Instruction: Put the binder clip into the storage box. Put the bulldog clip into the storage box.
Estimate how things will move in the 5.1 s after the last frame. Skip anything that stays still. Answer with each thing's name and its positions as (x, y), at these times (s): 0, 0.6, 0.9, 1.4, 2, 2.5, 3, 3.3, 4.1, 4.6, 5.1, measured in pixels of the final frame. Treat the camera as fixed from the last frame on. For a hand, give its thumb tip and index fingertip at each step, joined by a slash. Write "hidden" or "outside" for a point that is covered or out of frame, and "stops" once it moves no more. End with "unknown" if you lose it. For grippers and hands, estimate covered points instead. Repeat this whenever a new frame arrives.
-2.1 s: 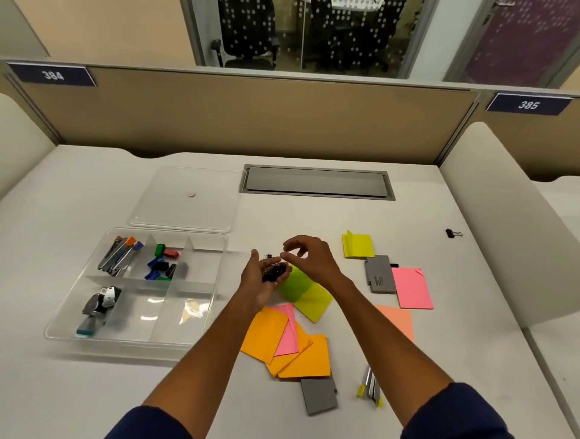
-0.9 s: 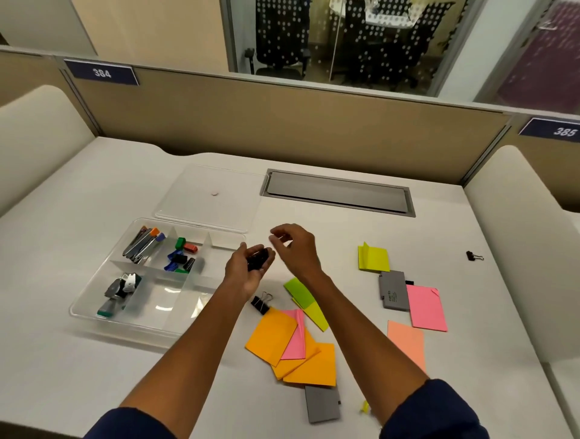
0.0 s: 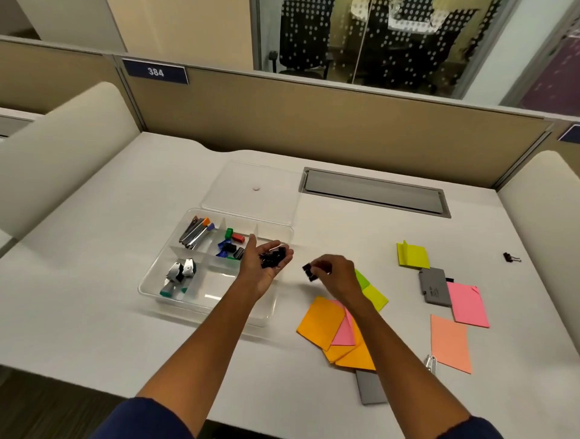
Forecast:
bunch of black binder clips: (273, 257) (221, 273) (212, 280) (216, 288) stops
large black binder clip: (310, 272) (215, 256) hidden hidden hidden hidden hidden hidden hidden hidden hidden
silver and yellow stapler: (430, 364) (430, 364) (430, 364) (430, 364) (430, 364) (425, 364) (389, 301) (310, 267) (177, 259) (188, 231) (193, 229)
left hand: (256, 235)/(282, 245) (207, 257)/(222, 257) (198, 265)/(213, 271) (210, 249)/(222, 257) (348, 285)/(350, 286) (407, 326)/(406, 325) (385, 294)/(382, 303) (296, 266)/(297, 270) (163, 269)/(162, 267) (178, 244)/(175, 242) (184, 233)/(178, 236)
right hand: (316, 272)/(312, 270) (215, 259)/(221, 249) (211, 267)/(206, 264) (239, 258)/(234, 262) (390, 321)/(405, 313) (419, 360)/(443, 348) (381, 302)/(392, 275) (301, 275)/(314, 244) (183, 261)/(174, 246) (198, 227)/(187, 222) (201, 224)/(191, 219)

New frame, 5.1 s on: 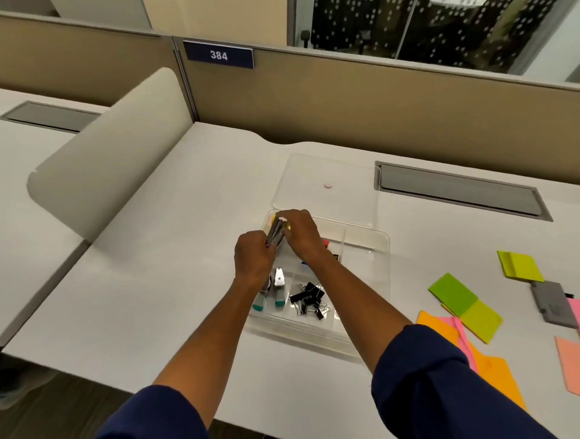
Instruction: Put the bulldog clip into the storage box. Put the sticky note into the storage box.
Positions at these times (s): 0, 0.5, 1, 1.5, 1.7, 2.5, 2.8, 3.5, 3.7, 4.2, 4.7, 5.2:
green sticky note pad: (452, 293) (452, 293) (452, 293) (446, 290) (447, 289) (440, 290) (423, 297) (413, 285) (410, 286) hidden hidden hidden
orange sticky note pad: (435, 326) (435, 326) (435, 326) (441, 339) (439, 340) (437, 318) (438, 321) (425, 306) (427, 305) hidden hidden hidden
pink sticky note pad: (462, 339) (462, 339) (462, 339) (462, 339) (462, 339) (476, 313) (461, 299) (472, 270) (452, 273) (433, 289) (439, 300) (420, 340)
yellow-green sticky note pad: (481, 320) (481, 320) (481, 320) (481, 320) (481, 320) (481, 320) (481, 320) (481, 320) (481, 320) (472, 304) (496, 288) (446, 324)
left hand: (275, 240)/(267, 242) (358, 241)/(349, 231) (455, 340)/(431, 302) (461, 352)/(425, 308) (451, 333)/(434, 311) (426, 279)/(429, 283) (429, 290)/(423, 283) (414, 265)/(405, 262) (424, 250)/(417, 260) (425, 271)/(415, 259) (420, 258)/(422, 270) (435, 302)/(433, 290)
right hand: (292, 230)/(280, 223) (366, 245)/(369, 230) (491, 326)/(501, 309) (457, 308)/(474, 282) (462, 305)/(470, 287) (466, 297)/(461, 296) (475, 288)/(466, 299) (487, 282)/(485, 274) (471, 278)/(466, 272) (468, 318)/(488, 294) (500, 289)/(497, 282) (485, 308)/(478, 336)

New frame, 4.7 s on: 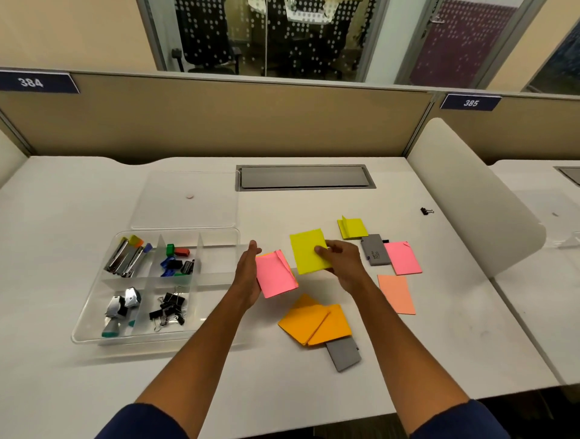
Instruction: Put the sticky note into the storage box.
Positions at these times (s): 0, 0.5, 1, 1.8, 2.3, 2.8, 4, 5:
pink sticky note pad: (275, 273) (262, 312) (253, 334) hidden hidden hidden hidden hidden
yellow-green sticky note pad: (310, 251) (269, 302) (255, 336) (289, 312) (310, 298) hidden hidden hidden
orange sticky note pad: (303, 321) (303, 321) (303, 321) (287, 304) (291, 283) (297, 277) hidden hidden
orange sticky note pad: (332, 327) (332, 327) (320, 333) (312, 290) (325, 250) (314, 264) (343, 261) (345, 290)
pink sticky note pad: (402, 257) (402, 257) (402, 257) (402, 257) (402, 257) (402, 257) (392, 237) (345, 270)
left hand: (255, 243)/(264, 252) (271, 276)/(271, 266) (266, 286)/(271, 285) (274, 264)/(286, 275) (287, 255)/(292, 260) (290, 233)/(310, 246) (333, 229)/(341, 241) (342, 248)/(341, 251)
right hand: (316, 250)/(318, 245) (296, 269)/(302, 293) (311, 319)/(332, 294) (291, 272)/(299, 259) (321, 223)/(321, 218) (312, 233)/(309, 232) (400, 235)/(397, 232) (387, 296)/(416, 275)

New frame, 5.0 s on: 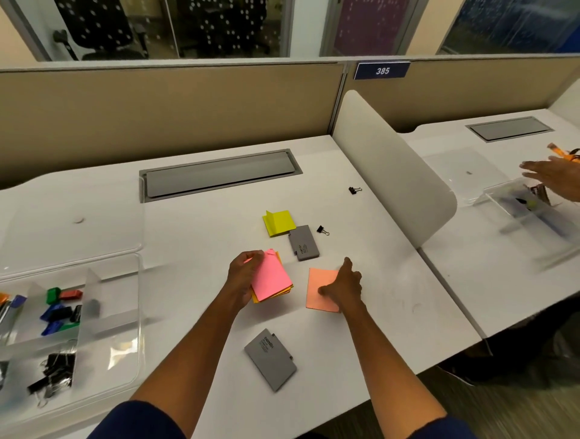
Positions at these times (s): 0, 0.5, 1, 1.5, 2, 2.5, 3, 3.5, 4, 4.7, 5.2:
orange sticky note pad: (276, 294) (268, 293) (238, 285) (218, 290) (214, 287) hidden hidden hidden hidden hidden hidden
peach sticky note pad: (324, 290) (309, 252) (251, 263) (229, 267) (225, 264) (182, 291) (119, 302) (108, 310) (104, 312) (119, 313) (119, 313)
curled yellow sticky note pad: (279, 223) (279, 223) (279, 223) (277, 222) (240, 214) (170, 271) (115, 279) (108, 288) (105, 294) (115, 291) (115, 291)
flat gray case: (270, 359) (270, 359) (270, 359) (270, 359) (270, 359) (270, 359) (270, 359) (270, 359) (270, 359) (270, 359) (260, 349)
left hand: (263, 252)/(263, 256) (244, 238)/(256, 253) (244, 245)/(240, 244) (222, 250)/(216, 248) (188, 235)/(212, 248) (159, 257)/(157, 254) (56, 259)/(65, 259) (51, 267)/(74, 267) (47, 268)/(72, 267) (82, 270)/(97, 271) (174, 280)/(173, 271)
right hand: (319, 292)/(347, 262) (308, 250)/(315, 232) (264, 237)/(262, 241) (281, 227)/(293, 213) (252, 213)/(253, 207) (170, 267)/(182, 253) (111, 277)/(133, 266) (111, 284)/(122, 276) (105, 299)/(113, 282) (125, 276)/(135, 266) (223, 363)/(268, 318)

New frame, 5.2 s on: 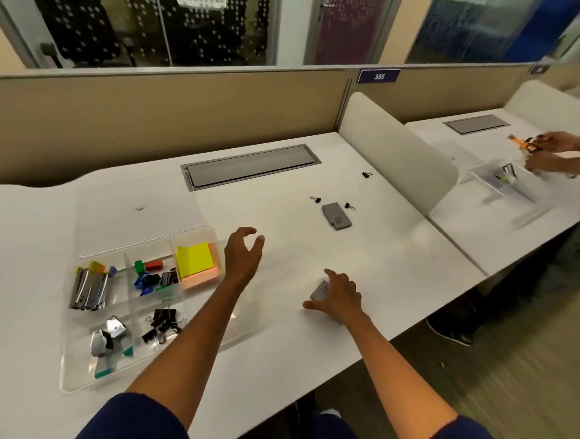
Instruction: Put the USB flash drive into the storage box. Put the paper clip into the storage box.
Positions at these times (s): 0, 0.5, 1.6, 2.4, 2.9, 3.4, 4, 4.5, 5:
flat gray case: (324, 295) (339, 270) (330, 214) (229, 264) (200, 293) (204, 314) (206, 302) stops
flat gray case: (336, 215) (336, 215) (335, 220) (233, 274) hidden hidden hidden hidden hidden
small black binder clip: (349, 205) (349, 205) (349, 205) (349, 205) (349, 205) (349, 205) (349, 205) (347, 205) (364, 186)
left hand: (260, 238)/(255, 232) (296, 241)/(290, 235) (316, 209)/(300, 205) (201, 251)/(177, 230) (168, 272)/(146, 251) (178, 261)/(157, 240) (281, 225)/(269, 207) (326, 211)/(321, 194) (321, 202)/(324, 200)
right hand: (302, 304)/(326, 271) (327, 272)/(341, 255) (327, 217)/(338, 206) (210, 265)/(232, 241) (182, 305)/(209, 268) (180, 296)/(207, 266) (324, 215)/(330, 208) (351, 205)/(346, 198) (368, 185)/(364, 182)

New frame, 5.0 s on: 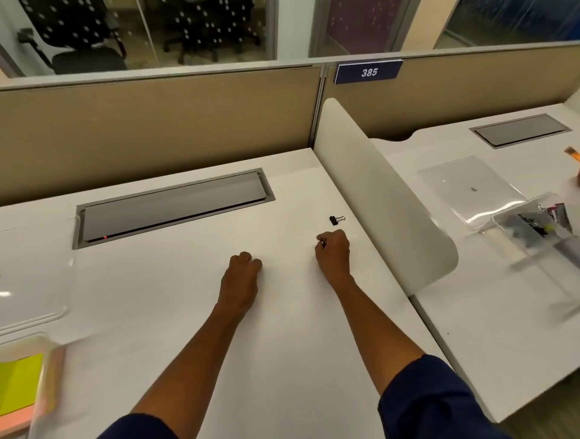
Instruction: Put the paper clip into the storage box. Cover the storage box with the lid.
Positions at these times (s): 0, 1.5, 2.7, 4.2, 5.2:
small black binder clip: (324, 243) (253, 285) outside hidden hidden
black binder clip: (335, 220) (251, 274) outside hidden hidden
left hand: (247, 275)/(256, 268) (234, 289)/(231, 280) outside outside outside
right hand: (326, 245)/(322, 238) (251, 279)/(247, 272) outside outside outside

